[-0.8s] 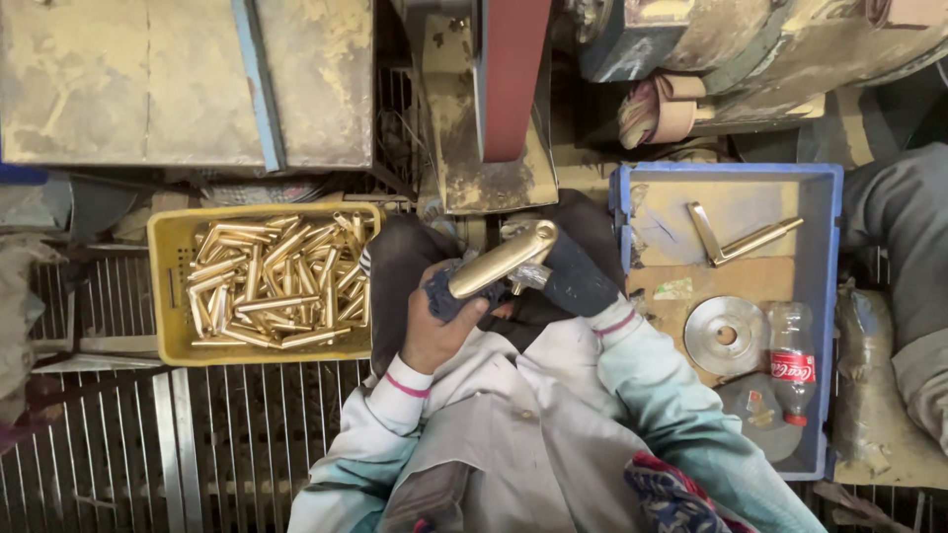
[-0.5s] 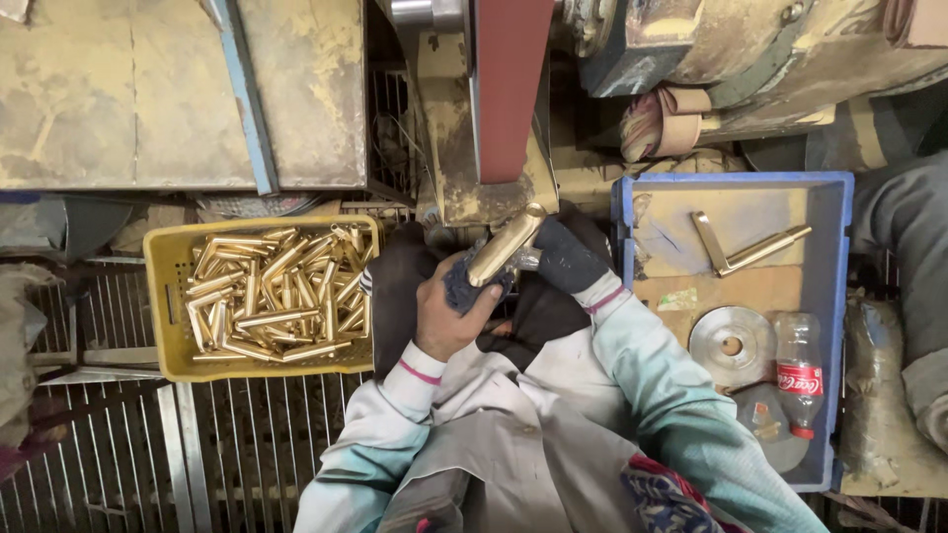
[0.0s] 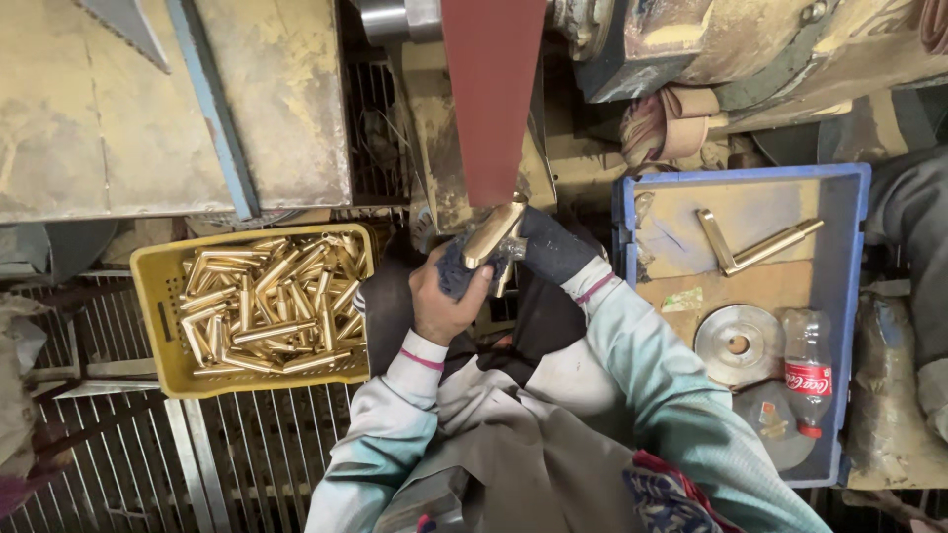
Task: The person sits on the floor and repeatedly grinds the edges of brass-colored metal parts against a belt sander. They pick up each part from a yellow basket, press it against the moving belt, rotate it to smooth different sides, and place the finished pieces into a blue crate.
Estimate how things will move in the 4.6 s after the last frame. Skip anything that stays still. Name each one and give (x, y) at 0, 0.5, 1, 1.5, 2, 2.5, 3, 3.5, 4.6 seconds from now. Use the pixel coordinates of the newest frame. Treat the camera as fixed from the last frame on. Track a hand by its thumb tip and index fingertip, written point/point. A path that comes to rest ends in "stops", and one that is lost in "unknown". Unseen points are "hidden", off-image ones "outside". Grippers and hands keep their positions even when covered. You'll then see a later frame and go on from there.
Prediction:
brass L-shaped lever handle: (498, 234) (490, 229) (496, 228) (504, 223) (513, 262) (517, 342) (508, 345) (495, 254) (502, 211)
dark blue cloth pad: (456, 268) (433, 253) (439, 241) (454, 226) (453, 277) (388, 326) (401, 325) (425, 269) (439, 220)
left hand: (486, 268)/(461, 240) (449, 250)/(442, 238) (417, 219)/(431, 215) (432, 189)/(452, 192) (434, 254)/(454, 240) (403, 336)/(394, 305) (430, 342)/(409, 311) (450, 277)/(440, 251) (446, 208)/(451, 214)
right hand: (496, 244)/(488, 221) (493, 251)/(491, 213) (492, 252)/(500, 215) (488, 248)/(508, 221) (523, 298)/(529, 250) (535, 343)/(546, 290) (533, 359)/(537, 308) (511, 281)/(516, 245) (497, 229)/(497, 211)

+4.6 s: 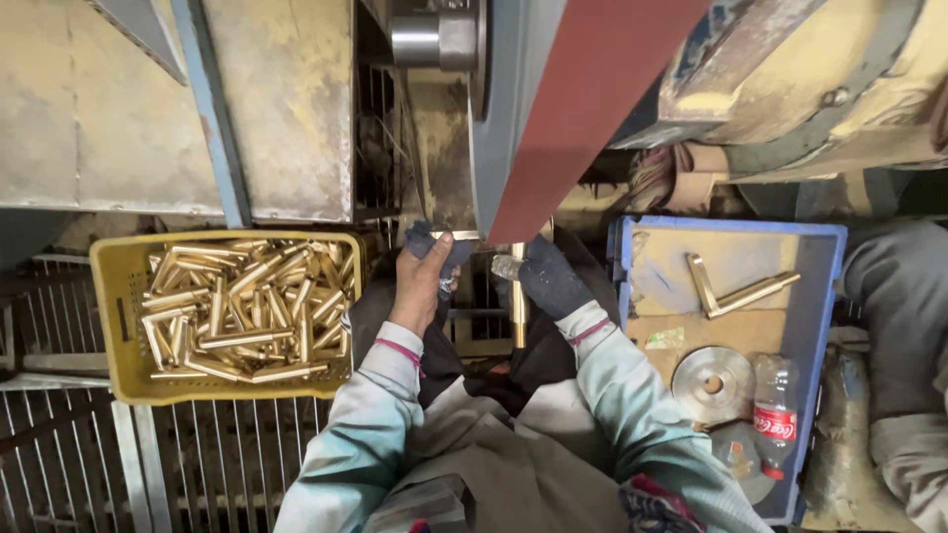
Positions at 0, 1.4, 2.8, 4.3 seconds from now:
brass L-shaped lever handle: (504, 243) (518, 378) (531, 255) (550, 253)
dark blue cloth pad: (438, 246) (418, 346) (470, 256) (491, 253)
left hand: (448, 235)/(451, 240) (452, 364)/(448, 333) (483, 245)/(492, 247) (501, 242)/(507, 239)
right hand: (498, 261)/(498, 242) (539, 387)/(565, 360) (527, 283)/(541, 255) (545, 277)/(561, 255)

